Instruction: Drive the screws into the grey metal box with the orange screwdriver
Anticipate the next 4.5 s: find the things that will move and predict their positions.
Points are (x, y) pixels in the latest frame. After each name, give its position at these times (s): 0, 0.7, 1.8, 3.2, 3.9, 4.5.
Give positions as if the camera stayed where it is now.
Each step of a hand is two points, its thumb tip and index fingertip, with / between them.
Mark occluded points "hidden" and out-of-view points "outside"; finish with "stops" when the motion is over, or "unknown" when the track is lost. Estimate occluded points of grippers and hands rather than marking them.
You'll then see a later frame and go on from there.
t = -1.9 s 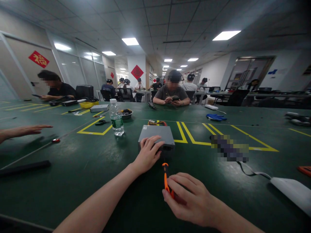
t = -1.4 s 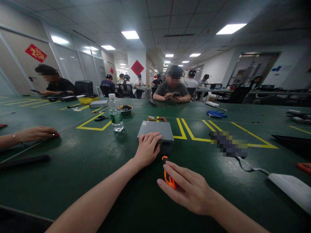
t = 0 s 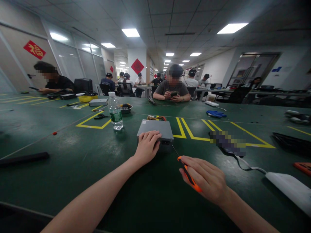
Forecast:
orange and black screwdriver: (184, 168) (183, 165) (179, 165) stops
right hand: (183, 171)/(184, 171) (182, 169)/(184, 169) (178, 181)/(173, 177) (184, 192)/(173, 179) (185, 189)/(176, 178) (185, 189)/(176, 177)

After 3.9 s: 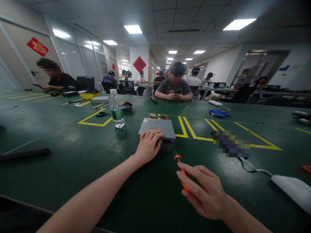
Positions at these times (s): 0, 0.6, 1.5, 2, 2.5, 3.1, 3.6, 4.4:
right hand: (187, 190)/(178, 178) (188, 190)/(178, 178) (185, 187)/(182, 182) (187, 192)/(175, 179) (183, 190)/(184, 183) (185, 185)/(184, 179) (185, 190)/(178, 179) (186, 196)/(178, 180)

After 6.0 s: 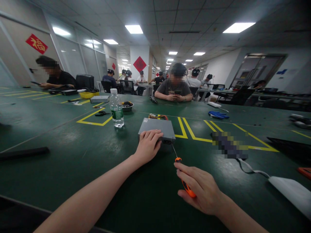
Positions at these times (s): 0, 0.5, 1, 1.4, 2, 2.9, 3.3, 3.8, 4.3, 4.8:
orange and black screwdriver: (181, 168) (171, 168) (167, 167) (165, 169) stops
right hand: (180, 193)/(177, 177) (171, 190)/(167, 177) (170, 192)/(163, 171) (162, 195)/(163, 180) (166, 192)/(165, 183) (166, 190)/(163, 183) (170, 191)/(161, 180) (170, 194)/(159, 180) (170, 191)/(158, 182) (166, 192)/(157, 180)

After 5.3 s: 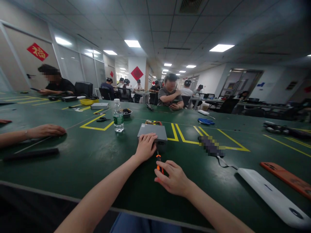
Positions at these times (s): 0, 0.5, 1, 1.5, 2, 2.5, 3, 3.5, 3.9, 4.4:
orange and black screwdriver: (159, 162) (161, 161) (161, 162) (165, 172) (160, 177) (162, 176) (162, 173) (161, 173) (161, 175) (162, 173)
left hand: (155, 144)/(158, 138) (155, 144)/(159, 138) (154, 145)/(158, 140) (154, 150)/(159, 145) stops
right hand: (158, 179)/(156, 173) (158, 174)/(157, 170) (162, 174)/(158, 171) (160, 180)/(164, 180) (157, 181)/(159, 187) (160, 181)/(158, 177) (160, 181)/(159, 175) (158, 185)/(157, 174) (159, 185)/(158, 178) (161, 182)/(164, 172)

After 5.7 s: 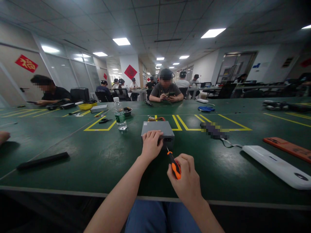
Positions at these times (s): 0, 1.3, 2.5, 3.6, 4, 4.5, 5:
orange and black screwdriver: (173, 160) (173, 161) (172, 159) (184, 160) (181, 159) stops
right hand: (173, 164)/(174, 160) (170, 164)/(170, 161) (172, 164)/(170, 160) (183, 162)/(184, 161) (181, 164)/(181, 159) (183, 164)/(184, 159) (181, 166)/(183, 161)

